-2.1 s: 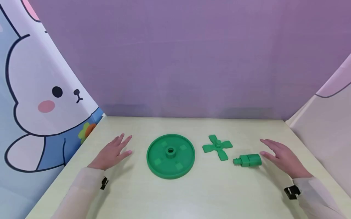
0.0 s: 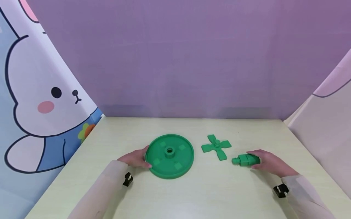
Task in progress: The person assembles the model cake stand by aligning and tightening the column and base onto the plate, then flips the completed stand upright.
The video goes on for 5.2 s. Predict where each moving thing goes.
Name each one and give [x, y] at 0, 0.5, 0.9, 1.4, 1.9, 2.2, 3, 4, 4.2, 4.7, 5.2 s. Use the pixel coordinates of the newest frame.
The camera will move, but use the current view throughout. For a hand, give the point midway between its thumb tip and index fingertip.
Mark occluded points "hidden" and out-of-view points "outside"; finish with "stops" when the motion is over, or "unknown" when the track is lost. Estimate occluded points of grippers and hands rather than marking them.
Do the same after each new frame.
green threaded column: [247, 160] [247, 159] [244, 158] [241, 153] [231, 151] [226, 150] [204, 145] [188, 143] [187, 144] [182, 146] [182, 144]
right hand: [249, 162] [249, 163] [247, 160] [243, 154] [233, 152] [228, 152] [206, 146] [190, 144] [189, 144] [183, 145] [182, 142]

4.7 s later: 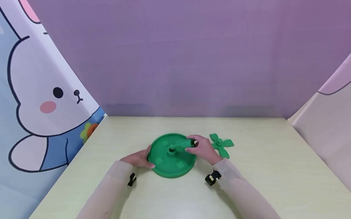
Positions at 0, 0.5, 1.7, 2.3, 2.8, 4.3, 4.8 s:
green threaded column: [184, 145] [183, 143] [176, 143] [173, 144] [170, 145] stops
right hand: [185, 144] [183, 141] [173, 139] [170, 139] [165, 140] [168, 140] [168, 139]

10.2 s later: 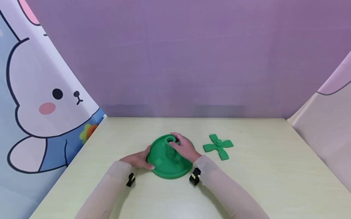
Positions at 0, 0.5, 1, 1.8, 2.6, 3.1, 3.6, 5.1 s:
right hand: [169, 138] [169, 140] [168, 140] [168, 140] [166, 141] [166, 140] [171, 141] [221, 137]

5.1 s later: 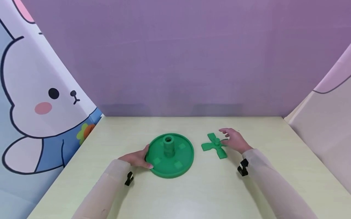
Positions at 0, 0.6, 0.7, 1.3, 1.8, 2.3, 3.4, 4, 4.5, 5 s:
green cross-shaped base: [216, 145] [216, 145] [217, 144] [216, 145] [216, 145] [216, 145] [217, 147] [215, 143] [209, 137] [201, 133]
right hand: [219, 136] [221, 142] [221, 143] [221, 144] [221, 146] [221, 147] [222, 147] [219, 144] [213, 139] [204, 136]

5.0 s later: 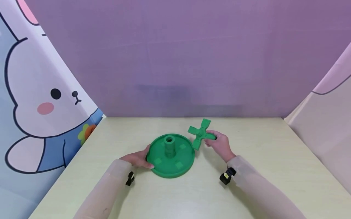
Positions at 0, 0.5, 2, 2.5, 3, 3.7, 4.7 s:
green cross-shaped base: [201, 133] [190, 129] [171, 130] [169, 133] [169, 133] [168, 133] [168, 136]
right hand: [204, 136] [193, 132] [175, 135] [171, 137] [174, 132] [172, 138] [171, 144]

